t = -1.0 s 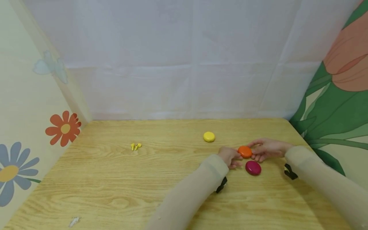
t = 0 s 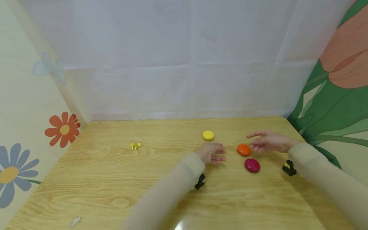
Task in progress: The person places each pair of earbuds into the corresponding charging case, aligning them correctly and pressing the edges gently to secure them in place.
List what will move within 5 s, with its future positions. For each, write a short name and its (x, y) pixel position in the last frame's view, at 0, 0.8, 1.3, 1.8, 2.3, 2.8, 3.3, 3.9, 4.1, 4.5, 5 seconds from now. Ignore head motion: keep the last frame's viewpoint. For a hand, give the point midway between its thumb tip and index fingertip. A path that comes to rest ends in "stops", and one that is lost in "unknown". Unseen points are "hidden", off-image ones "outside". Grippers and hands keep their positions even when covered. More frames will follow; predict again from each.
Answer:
left hand: (228, 147) (211, 142) (203, 139) (203, 137) (205, 136) stops
right hand: (255, 141) (244, 135) (234, 134) (226, 133) (221, 133) (219, 133) (216, 135) (214, 136) stops

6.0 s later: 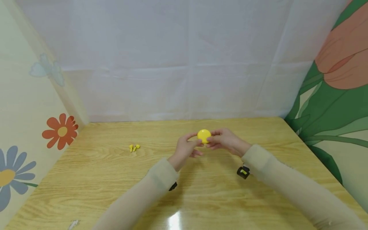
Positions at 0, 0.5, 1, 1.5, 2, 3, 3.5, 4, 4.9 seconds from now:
left hand: (203, 137) (203, 137) (203, 137) (203, 134) (203, 136) (204, 137) (204, 136) (202, 136) (183, 137)

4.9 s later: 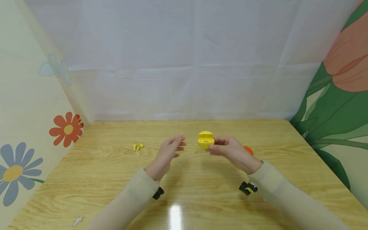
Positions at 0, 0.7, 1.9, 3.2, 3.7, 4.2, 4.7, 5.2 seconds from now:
left hand: (186, 138) (168, 141) (149, 143) (135, 148) (132, 150) (133, 150) (137, 150) (138, 151)

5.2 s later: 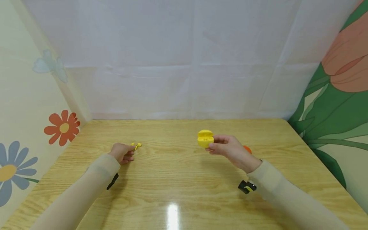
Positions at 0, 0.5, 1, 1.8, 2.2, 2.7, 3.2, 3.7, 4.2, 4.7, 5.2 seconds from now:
yellow charging case: (205, 139) (205, 140) (204, 140) (203, 140) (202, 141) (201, 141) (200, 141) stops
yellow earbud: (133, 144) (133, 144) (129, 143) (133, 143) (138, 142) (145, 142) (150, 143) (154, 143) (157, 143) (161, 143) (167, 142)
left hand: (136, 150) (136, 149) (133, 149) (138, 148) (142, 147) (149, 147) (154, 148) (158, 149) (161, 149) (166, 148) (172, 148)
right hand: (211, 144) (211, 145) (210, 145) (209, 146) (208, 146) (206, 147) (205, 147) (205, 147) stops

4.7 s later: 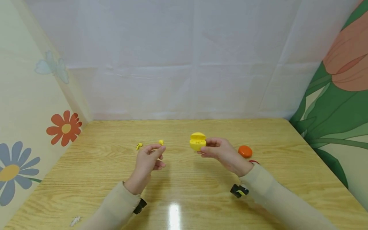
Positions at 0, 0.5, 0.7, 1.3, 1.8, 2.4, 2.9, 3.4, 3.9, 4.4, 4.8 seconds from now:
yellow earbud: (161, 142) (167, 142) (169, 142) (175, 141) (179, 140) (182, 139) (188, 136) (193, 136) (194, 137) (193, 139) hidden
left hand: (167, 148) (172, 148) (175, 148) (181, 147) (185, 146) (189, 145) (194, 141) (198, 141) (199, 140) (195, 139) (184, 143)

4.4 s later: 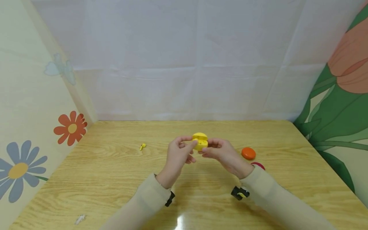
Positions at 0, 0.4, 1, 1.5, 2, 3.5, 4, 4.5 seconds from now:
left hand: (198, 140) (187, 144) (173, 147) (164, 147) (157, 148) (143, 149) stops

